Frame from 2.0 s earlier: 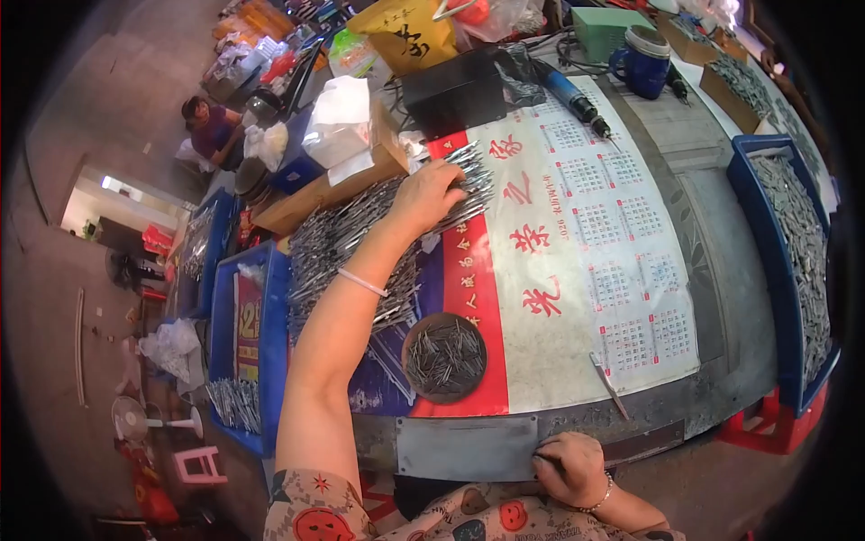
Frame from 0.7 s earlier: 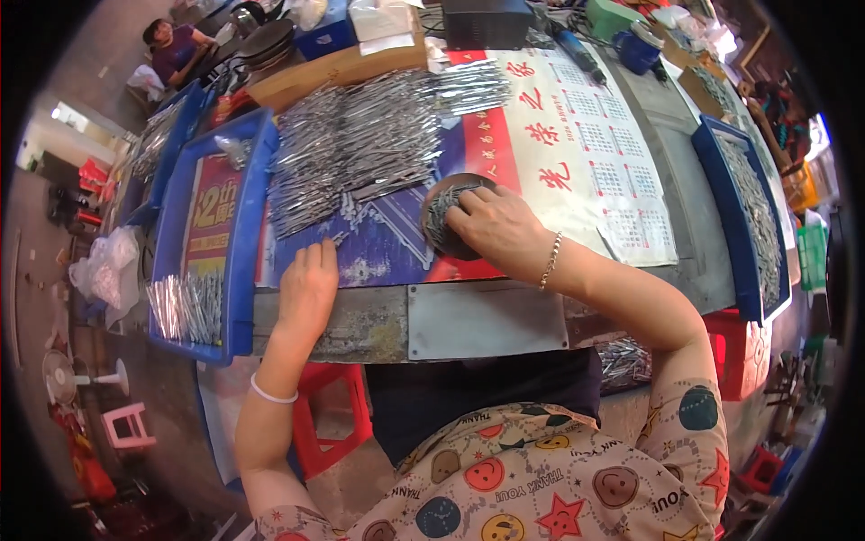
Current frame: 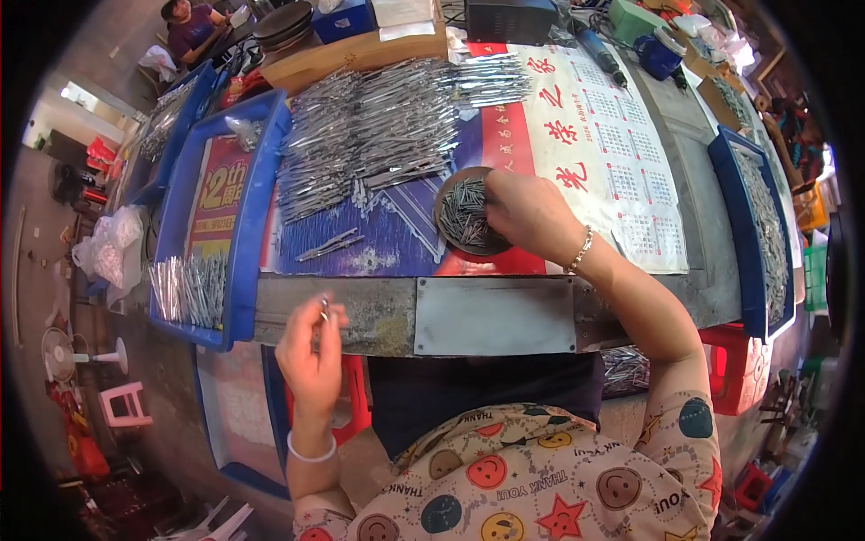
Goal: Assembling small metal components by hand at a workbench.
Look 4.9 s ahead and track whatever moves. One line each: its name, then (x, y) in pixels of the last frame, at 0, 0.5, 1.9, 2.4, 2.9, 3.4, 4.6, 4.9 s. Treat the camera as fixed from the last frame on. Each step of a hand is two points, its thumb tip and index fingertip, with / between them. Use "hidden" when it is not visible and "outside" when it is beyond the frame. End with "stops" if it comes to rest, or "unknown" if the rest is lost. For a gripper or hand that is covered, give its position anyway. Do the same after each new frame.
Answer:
slim silver metal handle: (324, 310) (415, 363) (445, 399) (442, 404) (430, 407) (436, 405) (350, 328) hidden
slim silver metal handle: (328, 243) (328, 243) (328, 243) (328, 243) (328, 243) (328, 243) (328, 243) (351, 237)
left hand: (330, 318)/(328, 297) (420, 376)/(422, 351) (441, 408)/(444, 398) (439, 414)/(434, 404) (415, 406)/(429, 412) (420, 405)/(434, 409) (372, 338)/(365, 317) (345, 246)/(332, 239)
right hand: (496, 208)/(498, 196) (501, 211)/(508, 204) (445, 376)/(456, 373) (447, 398)/(458, 392) (434, 391)/(439, 392) (439, 390)/(443, 391) (452, 385)/(454, 381) (512, 344)/(513, 333)

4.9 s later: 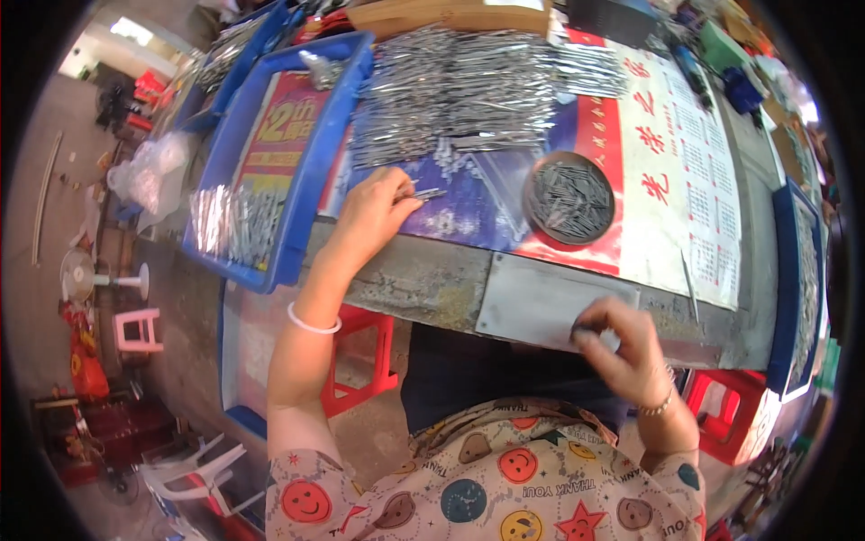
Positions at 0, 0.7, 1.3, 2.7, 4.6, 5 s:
slim silver metal handle: hidden hidden (450, 360) (488, 371) (495, 418) (487, 418)
slim silver metal handle: (424, 195) (395, 193) (479, 368) (521, 372) (516, 385) (512, 393)
bunch of small dark metal tips: hidden hidden hidden (581, 179) (543, 350) (542, 362)
left hand: (417, 202)/(404, 192) (394, 200)/(388, 191) (471, 368)/(487, 361) (510, 379)/(525, 380) (509, 402)/(509, 382) (503, 406)/(501, 391)
right hand: (580, 339)/(583, 328) (581, 204)/(581, 194) (586, 189)/(585, 184) (593, 175)/(583, 175) (532, 360)/(544, 358) (533, 373)/(543, 370)

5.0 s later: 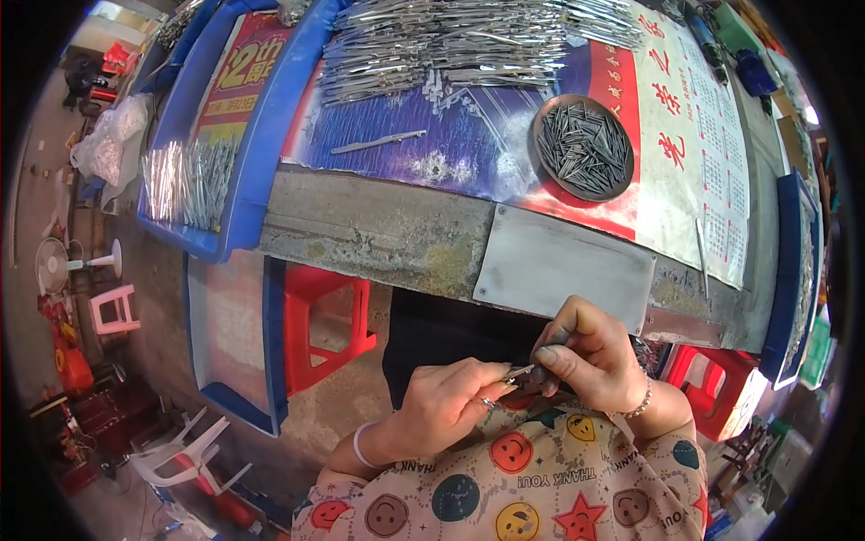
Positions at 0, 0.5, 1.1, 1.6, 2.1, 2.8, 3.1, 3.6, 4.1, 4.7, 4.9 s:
slim silver metal handle: (488, 403) (475, 404) (464, 395) (482, 400) (471, 391) (466, 392) (477, 408) (495, 408) (525, 405) (559, 403) (568, 402)
slim silver metal handle: (516, 373) (508, 383) (507, 391) (508, 379) (509, 377) (502, 378) (507, 388) (507, 373) (529, 367) (561, 362) (569, 359)
bunch of small dark metal tips: (554, 339) (544, 345) (541, 352) (545, 345) (541, 343) (532, 341) (533, 358) hidden hidden hidden hidden
left hand: (505, 388)/(505, 372) (508, 399)/(497, 384) (502, 408)/(495, 399) (506, 392)/(496, 376) (502, 391)/(497, 376) (495, 392)/(492, 378) (496, 404)/(495, 390) (491, 384)/(490, 370) (502, 380)/(511, 362) (535, 376)/(547, 358) (543, 374)/(557, 355)
right hand: (544, 353)/(554, 348) (533, 360)/(547, 355) (531, 368)/(541, 365) (543, 354)/(548, 352) (536, 353)/(541, 351) (521, 354)/(534, 352) (521, 371)/(538, 370) (538, 361)/(541, 356) (552, 353)/(557, 350) (582, 350)/(583, 352) (584, 349)/(587, 350)

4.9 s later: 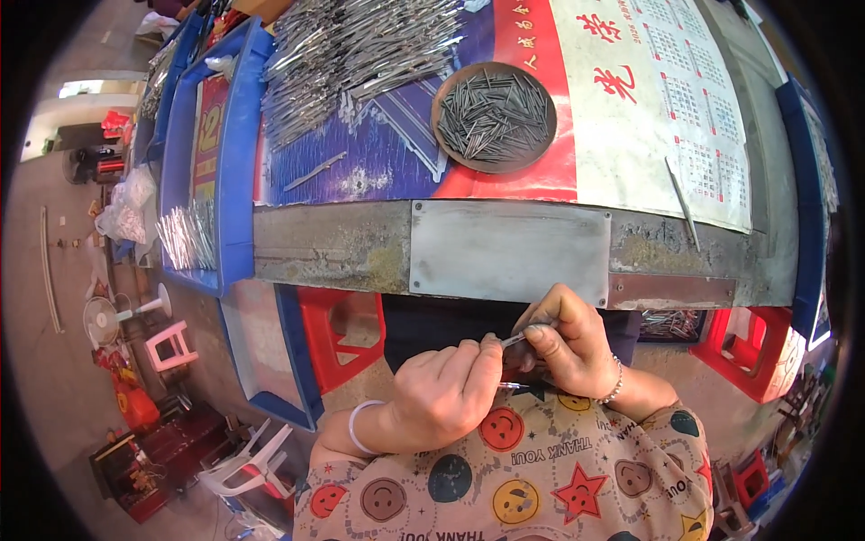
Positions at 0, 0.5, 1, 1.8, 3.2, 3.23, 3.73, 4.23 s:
slim silver metal handle: (511, 385) (532, 369) (555, 121) outside hidden hidden hidden hidden
slim silver metal handle: (510, 341) (530, 321) (549, 102) outside hidden hidden hidden hidden
slim silver metal handle: (315, 170) (315, 170) (315, 170) hidden (338, 161) (339, 161) (319, 208) (404, 292)
left hand: (485, 357)/(490, 339) (502, 338)/(511, 320) (561, 70)/(545, 50) outside (320, 187)/(324, 167) (320, 187)/(325, 167) (319, 227)/(316, 205) (415, 307)/(413, 286)
right hand: (526, 330)/(535, 329) (547, 310)/(556, 311) (642, 284)/(645, 275) (622, 295)/(640, 283) (492, 115)/(477, 99) (491, 115)/(478, 100) (498, 100)/(499, 93) (505, 171)/(504, 159)

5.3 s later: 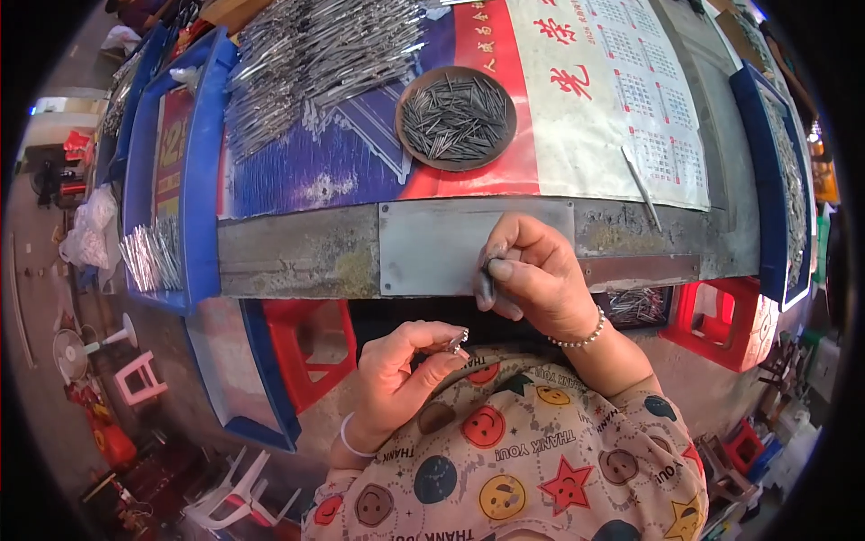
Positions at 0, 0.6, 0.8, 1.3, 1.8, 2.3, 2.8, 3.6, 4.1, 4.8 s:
slim silver metal handle: (457, 342) (457, 346) (458, 346) (453, 345) (452, 343) (451, 338) (460, 334) outside hidden hidden
bunch of small dark metal tips: (492, 261) (488, 319) (487, 307) (482, 307) (471, 320) hidden hidden hidden hidden hidden
left hand: (457, 357)/(454, 332) (457, 357)/(455, 339) (455, 358)/(452, 340) (449, 358)/(448, 341) (444, 357)/(435, 340) (436, 352)/(434, 334) (438, 350)/(442, 329) outside outside (250, 266)/(238, 252)
right hand: (493, 265)/(496, 260) (492, 334)/(484, 323) (485, 332)/(483, 308) (481, 335)/(478, 309) (471, 333)/(475, 320) unknown

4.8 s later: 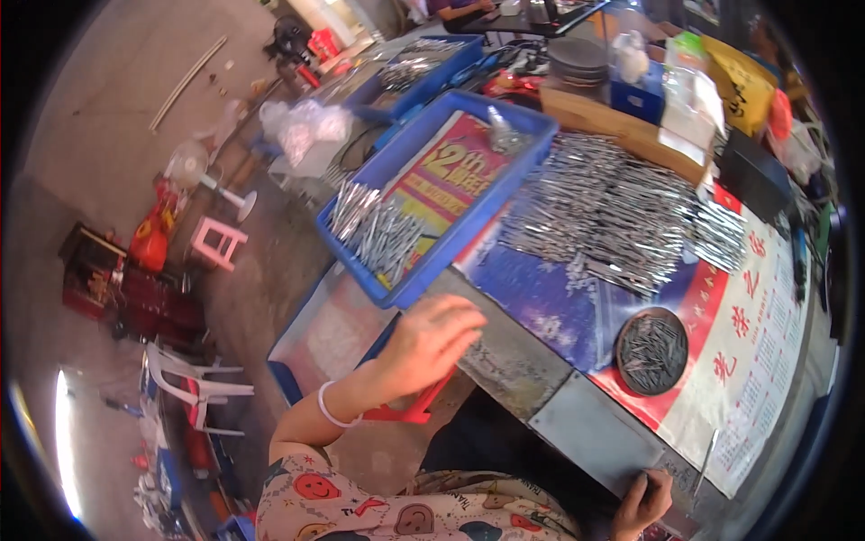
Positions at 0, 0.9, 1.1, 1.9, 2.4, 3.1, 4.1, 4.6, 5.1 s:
slim silver metal handle: hidden hidden hidden (358, 212) (531, 468) (538, 479) (554, 477) (551, 481) (549, 484)
left hand: (474, 336)/(478, 322) (385, 238)/(378, 222) (384, 238)/(376, 223) (363, 227)/(357, 225) (525, 477)/(536, 462) (530, 490)/(540, 475) (546, 481)/(553, 475) (541, 484)/(550, 480) (538, 486)/(548, 486)
right hand: (643, 475)/(645, 472) (653, 461)/(654, 463) (653, 461)/(654, 465) (632, 473)/(638, 474) (661, 359)/(670, 340) (663, 345)/(666, 341) (594, 461)/(597, 464) (582, 464)/(585, 464) (577, 471)/(578, 471)

